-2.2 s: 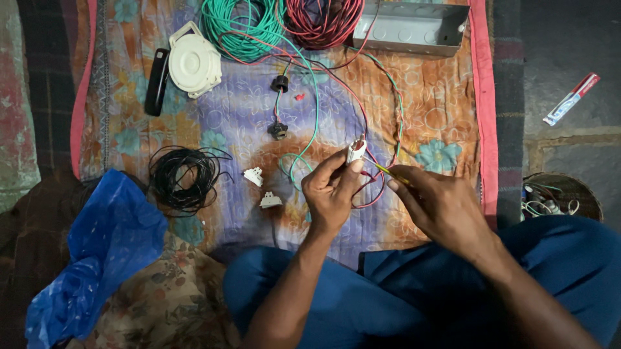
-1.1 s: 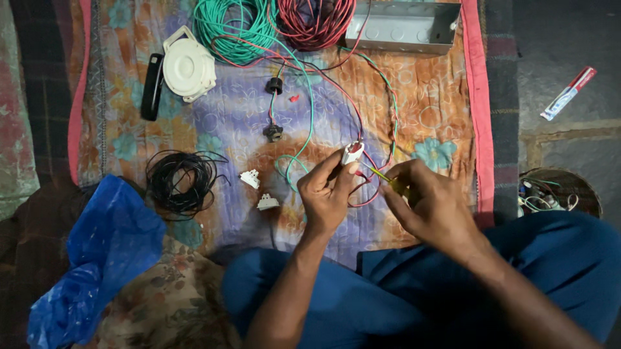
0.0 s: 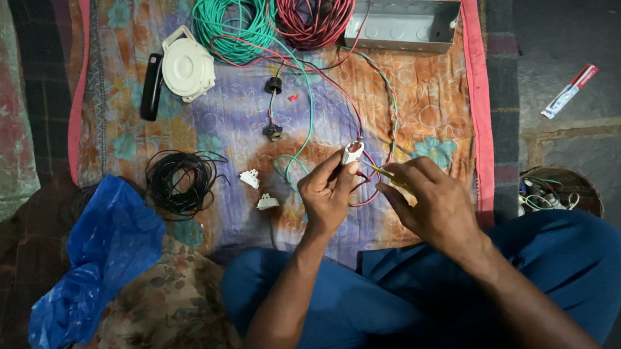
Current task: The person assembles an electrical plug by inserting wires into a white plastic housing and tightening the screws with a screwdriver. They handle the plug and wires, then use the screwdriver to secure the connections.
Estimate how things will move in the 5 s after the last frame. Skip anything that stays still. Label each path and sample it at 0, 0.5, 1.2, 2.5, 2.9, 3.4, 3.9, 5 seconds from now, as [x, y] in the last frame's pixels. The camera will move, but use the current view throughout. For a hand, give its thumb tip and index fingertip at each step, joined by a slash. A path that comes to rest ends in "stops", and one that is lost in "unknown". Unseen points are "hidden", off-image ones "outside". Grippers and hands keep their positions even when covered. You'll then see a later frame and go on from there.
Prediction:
yellow screwdriver: [391, 177] [391, 178] [380, 171] [382, 170] [381, 170] [376, 169] stops
right hand: [382, 185]/[387, 170] [385, 185]/[391, 171] [385, 184]/[387, 171] [391, 175]/[392, 171] [385, 183]/[386, 171] [381, 181]/[381, 172] [381, 176]/[376, 182] [381, 184]/[379, 169]

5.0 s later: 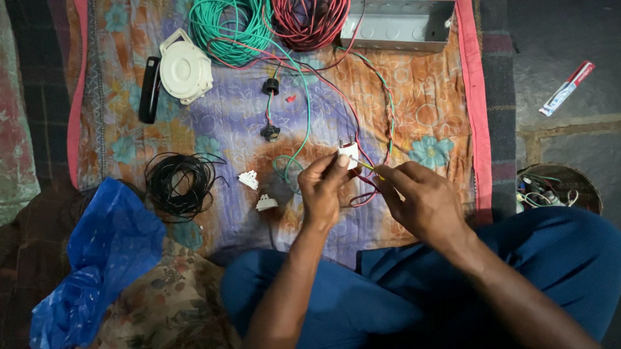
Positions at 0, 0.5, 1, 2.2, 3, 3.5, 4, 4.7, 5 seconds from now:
yellow screwdriver: [374, 171] [373, 172] [372, 172] [377, 173] [380, 177] [367, 167] [368, 168] [386, 174] [373, 168]
left hand: [342, 160]/[346, 154] [344, 160]/[349, 154] [350, 165]/[344, 151] [347, 165]/[342, 148] [348, 164]/[342, 149] [340, 162]/[343, 151] [346, 162]/[344, 154] [353, 162]/[348, 148] [353, 166]/[348, 153]

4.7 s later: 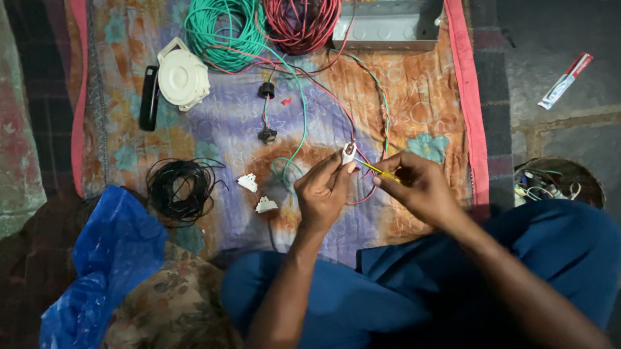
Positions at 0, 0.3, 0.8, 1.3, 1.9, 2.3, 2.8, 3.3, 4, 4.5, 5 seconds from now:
yellow screwdriver: [383, 174] [370, 168] [370, 170] [367, 174] [360, 173] [365, 179] [371, 168] [364, 164] [363, 169] stops
right hand: [374, 180]/[374, 170] [380, 184]/[377, 169] [379, 175]/[373, 179] [372, 183]/[371, 176] [375, 189]/[366, 173] [374, 179]/[371, 193] [378, 176]/[369, 171] [380, 181]/[374, 167] [391, 193]/[371, 170] [372, 176]/[368, 169] [377, 180]/[373, 170]

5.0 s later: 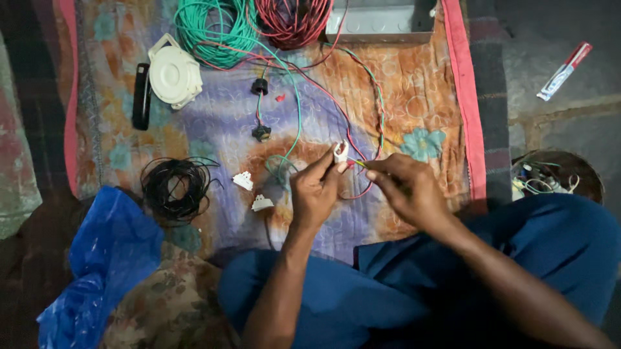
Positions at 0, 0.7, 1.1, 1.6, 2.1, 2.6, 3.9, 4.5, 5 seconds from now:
white two-pin plug with red and black cord: [341, 152] [340, 151] [346, 154] [342, 151] [336, 150] [333, 161] [334, 155] [322, 163] [330, 165]
yellow screwdriver: [362, 164] [358, 162] [364, 166] [366, 165] [370, 166] [391, 155] [382, 157] [350, 176] [347, 175]
left hand: [342, 164]/[336, 144] [340, 160]/[336, 141] [342, 166]/[338, 145] [344, 163]/[340, 141] [338, 163]/[331, 137] [349, 175]/[340, 152] [344, 164]/[335, 135] [303, 154]/[333, 160] [310, 154]/[342, 162]
right hand: [374, 174]/[370, 164] [373, 181]/[366, 165] [375, 175]/[370, 167] [380, 169]/[370, 166] [379, 176]/[369, 163] [383, 167]/[377, 155] [378, 171]/[369, 150] [365, 192]/[357, 174] [364, 193]/[356, 175]

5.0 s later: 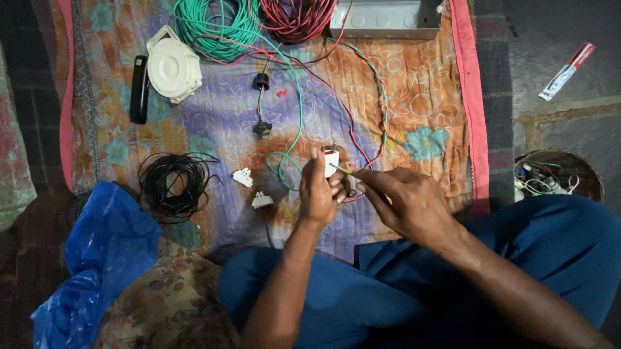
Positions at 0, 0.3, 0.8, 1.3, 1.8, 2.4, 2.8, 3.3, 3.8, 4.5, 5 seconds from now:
white two-pin plug with red and black cord: [331, 162] [335, 162] [333, 164] [332, 163] [277, 142] [123, 194] [108, 223] [91, 255] [75, 284] [169, 149] [169, 149]
yellow screwdriver: [348, 173] [353, 174] [351, 180] [355, 185] [390, 139] [389, 133] [382, 141] [291, 128] [331, 167] [370, 187] [387, 171]
small white modular switch: [243, 176] [243, 176] [243, 176] [243, 176] [243, 176] [243, 176] [243, 176] [243, 176] [243, 176] [272, 166] [269, 169]
black bulb holder on twisted wire: [262, 128] [262, 128] [262, 128] [262, 128] [262, 128] [262, 128] [262, 128] [289, 118] [333, 168] [370, 181] [368, 172]
left hand: [310, 150]/[343, 159] [321, 152]/[347, 159] [318, 161]/[343, 159] [322, 163]/[342, 157] [274, 144]/[281, 132] [120, 193]/[118, 179] outside outside [50, 275]/[42, 274] [278, 166]/[271, 159] [276, 172]/[269, 163]
right hand: [366, 191]/[358, 172] [368, 192]/[362, 174] [369, 207]/[357, 184] [364, 194]/[361, 188] [398, 151]/[398, 135] [401, 150]/[408, 142] [388, 156]/[386, 146] [290, 136]/[289, 109] [328, 188]/[322, 162] [369, 202]/[361, 179] [393, 190]/[389, 172]

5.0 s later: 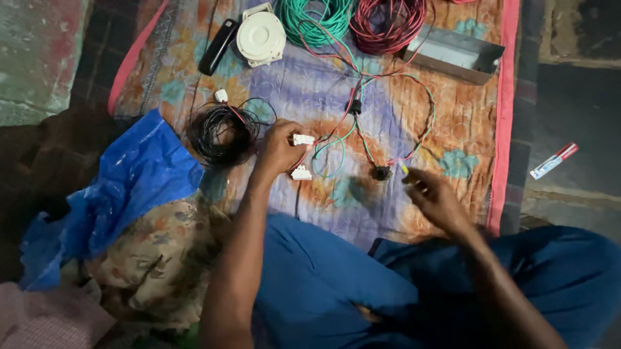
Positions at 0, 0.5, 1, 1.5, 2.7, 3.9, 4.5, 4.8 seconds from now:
yellow screwdriver: [407, 172] [457, 123] [474, 150] [474, 145] [465, 150] [464, 162] [455, 169] [454, 168]
small white modular switch: [303, 140] [382, 144] [396, 149] [396, 149] [399, 151] [405, 153] [404, 150] [406, 155]
left hand: [306, 146]/[302, 136] [393, 150]/[394, 139] [410, 152]/[411, 141] [408, 153]/[406, 138] [409, 156]/[412, 140] [409, 163]/[420, 141] [404, 157]/[410, 134] [408, 160]/[411, 139]
right hand: [408, 189]/[407, 174] [463, 132]/[469, 122] [469, 153]/[464, 142] [461, 151]/[469, 136] [455, 151]/[458, 142] [444, 157]/[461, 156] [432, 160]/[455, 164] [432, 160]/[450, 159]

